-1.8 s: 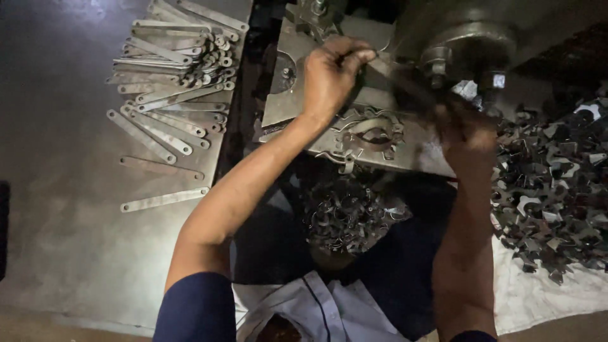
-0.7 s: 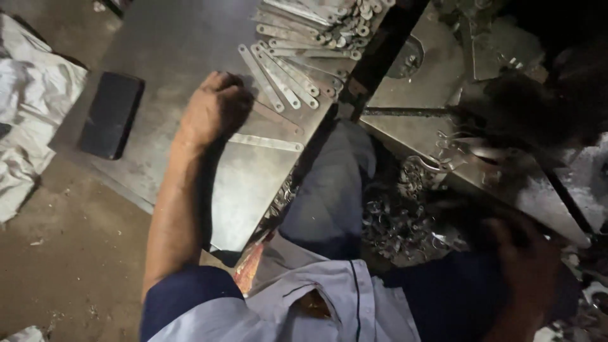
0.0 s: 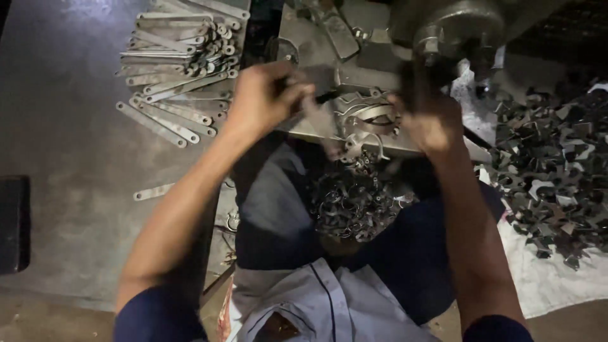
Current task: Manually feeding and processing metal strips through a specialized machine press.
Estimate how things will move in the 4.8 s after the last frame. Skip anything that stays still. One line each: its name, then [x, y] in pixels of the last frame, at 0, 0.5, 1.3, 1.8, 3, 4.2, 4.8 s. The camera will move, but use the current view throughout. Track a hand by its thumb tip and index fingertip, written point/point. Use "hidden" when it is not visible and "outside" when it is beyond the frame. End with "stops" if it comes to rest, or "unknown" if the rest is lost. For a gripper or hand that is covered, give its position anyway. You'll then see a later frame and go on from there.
rusty metal strip with end holes: [320, 118] [413, 54] [383, 42] hidden hidden hidden hidden
flat metal strip with end holes: [160, 191] [160, 191] [160, 191] [164, 166] [386, 43] hidden hidden
bunch of flat metal strips: [171, 59] [171, 59] [171, 59] [171, 59] [171, 59] [179, 74] [189, 66]
left hand: [305, 88]/[302, 82] [372, 52]/[378, 43] [139, 217]/[135, 195] [125, 172]/[124, 165] [350, 57]/[346, 44] [193, 89]/[164, 44] [218, 85]/[176, 37]
right hand: [406, 120]/[417, 95] [460, 84]/[474, 79] [420, 166]/[425, 159] [396, 175]/[395, 163] [502, 64]/[491, 51] [392, 181]/[387, 169] [396, 177]/[391, 167]

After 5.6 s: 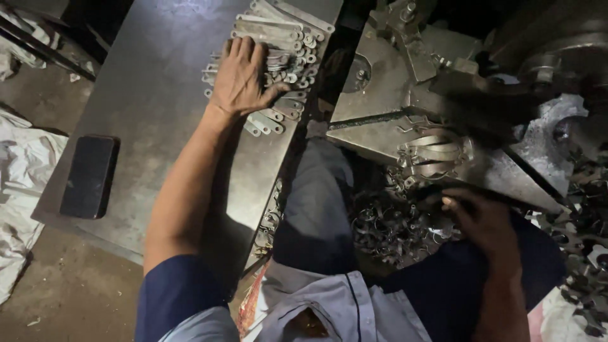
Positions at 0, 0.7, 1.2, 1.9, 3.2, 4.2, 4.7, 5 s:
bunch of flat metal strips: [255, 72] [247, 103] [237, 154] [253, 121] [232, 133] stops
flat metal strip with end holes: hidden hidden hidden hidden [395, 149] [488, 72] [488, 72] hidden
left hand: [290, 86]/[259, 44] [283, 123]/[261, 79] [270, 205]/[257, 158] [280, 157]/[273, 123] [378, 119]/[381, 112] [467, 85]/[479, 51] [198, 147]/[211, 142] [197, 159]/[200, 153]
right hand: [447, 200]/[448, 189] [446, 207]/[453, 196] [445, 216]/[450, 200] [446, 202]/[455, 194] [472, 124]/[495, 97] [569, 139]/[587, 107] [543, 177]/[553, 177] [448, 235]/[454, 223]

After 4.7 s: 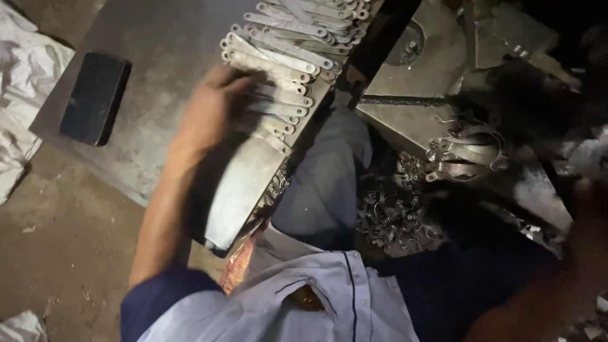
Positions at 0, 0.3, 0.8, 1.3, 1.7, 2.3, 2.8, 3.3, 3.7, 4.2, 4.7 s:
flat metal strip with end holes: hidden hidden [270, 89] [488, 128] [579, 88] [572, 87] hidden hidden hidden hidden hidden
flat metal strip with end holes: hidden hidden hidden hidden hidden hidden [287, 92] [390, 83] [544, 103] [564, 74] [564, 74]
left hand: [248, 78]/[260, 77] [241, 93]/[244, 88] [240, 61]/[235, 56] [495, 85]/[498, 74] [541, 68]/[552, 60] [392, 102]/[412, 89] [267, 95]/[272, 79] [401, 56]/[424, 44] [550, 56]/[556, 52] [533, 68]/[554, 48] [256, 64]/[263, 47]
right hand: [583, 188]/[590, 190] [471, 226]/[479, 215] [478, 214]/[483, 203] [519, 136]/[517, 133] outside outside/[602, 176] [462, 216]/[463, 205] [505, 177]/[505, 165] [580, 150]/[554, 134] outside [494, 212]/[500, 202]

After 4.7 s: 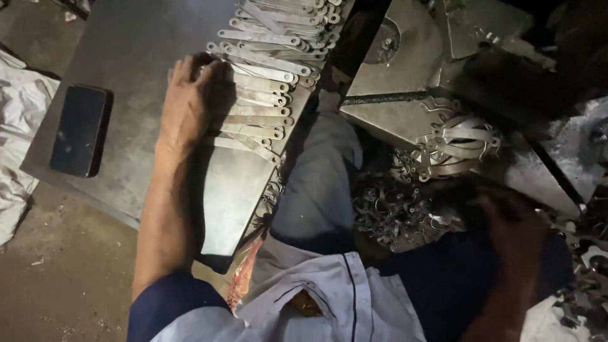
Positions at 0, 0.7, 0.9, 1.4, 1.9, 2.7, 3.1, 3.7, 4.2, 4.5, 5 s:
flat metal strip with end holes: hidden [342, 91] [445, 106] [544, 57] [534, 54] hidden hidden hidden hidden hidden hidden
flat metal strip with end holes: hidden hidden hidden hidden hidden [256, 73] [397, 133] [541, 246] [483, 295] [487, 300] [494, 307]
left hand: [222, 85]/[227, 68] [335, 53]/[342, 47] [450, 64]/[449, 53] [495, 42]/[511, 31] [358, 83]/[372, 61] [228, 69]/[230, 65] [351, 130]/[372, 132] [485, 235]/[494, 235] [421, 273]/[437, 274] [452, 268]/[456, 260] [447, 281]/[459, 282]
right hand: [482, 198]/[488, 188] [491, 173]/[493, 159] [494, 125]/[502, 122] [604, 89]/outside [583, 138]/[585, 139] [461, 195]/[462, 183] [455, 166]/[453, 153] [506, 123]/[497, 119] [494, 126]/[489, 118] [492, 121]/[490, 116] [485, 130]/[482, 121]

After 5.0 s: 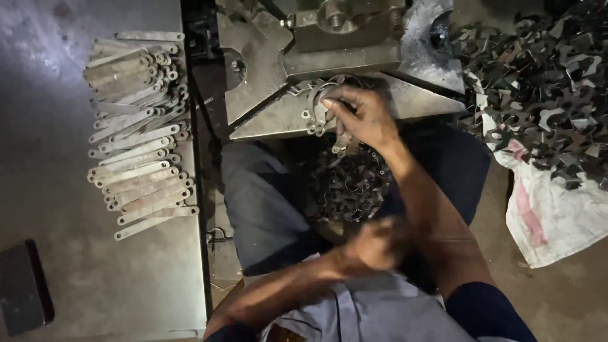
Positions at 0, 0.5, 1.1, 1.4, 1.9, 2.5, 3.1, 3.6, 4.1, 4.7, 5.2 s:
flat metal strip with end holes: [439, 239] [429, 220] [274, 109] [262, 102] [291, 114] [302, 115] [355, 33] [343, 24] [343, 24] hidden hidden
bunch of curved metal clamps: [331, 109] [331, 109] [331, 109] [315, 116] [346, 147] hidden hidden hidden hidden hidden hidden
left hand: [395, 240]/[403, 236] [394, 219]/[404, 209] [222, 91]/[221, 89] [198, 87]/[198, 86] [246, 94]/[246, 94] [258, 99]/[256, 93] [289, 40]/[293, 31] [299, 48]/[300, 22] [206, 144]/[201, 118] [79, 200]/[81, 196] [77, 199]/[77, 198]
right hand: [328, 107]/[323, 101] [342, 79]/[346, 63] [333, 94]/[334, 65] [312, 134]/[312, 107] [348, 100]/[357, 72] [340, 151]/[333, 134] [405, 44]/[398, 30] [457, 36]/[443, 14] unknown

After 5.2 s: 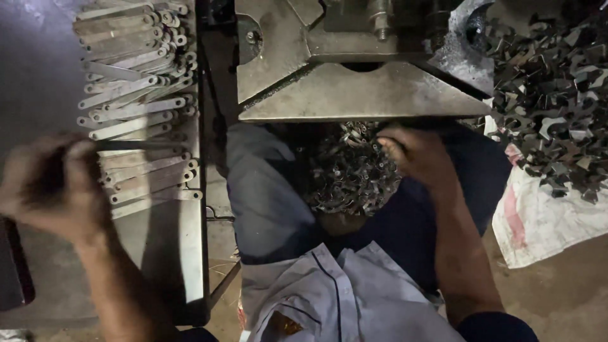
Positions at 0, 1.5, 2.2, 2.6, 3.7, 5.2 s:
flat metal strip with end holes: [138, 145] [339, 15] hidden hidden hidden hidden
flat metal strip with end holes: hidden hidden [112, 144] [314, 85] [364, 10] hidden
left hand: [85, 141]/[85, 139] [238, 94]/[250, 64] [69, 163]/[66, 153] [278, 59]/[274, 51] [158, 142]/[157, 118] [233, 94]/[235, 87]
right hand: [382, 141]/[381, 132] [448, 52]/[450, 42] [355, 162]/[351, 150] [372, 64]/[388, 31] [439, 111]/[440, 119] [384, 84]/[369, 62]

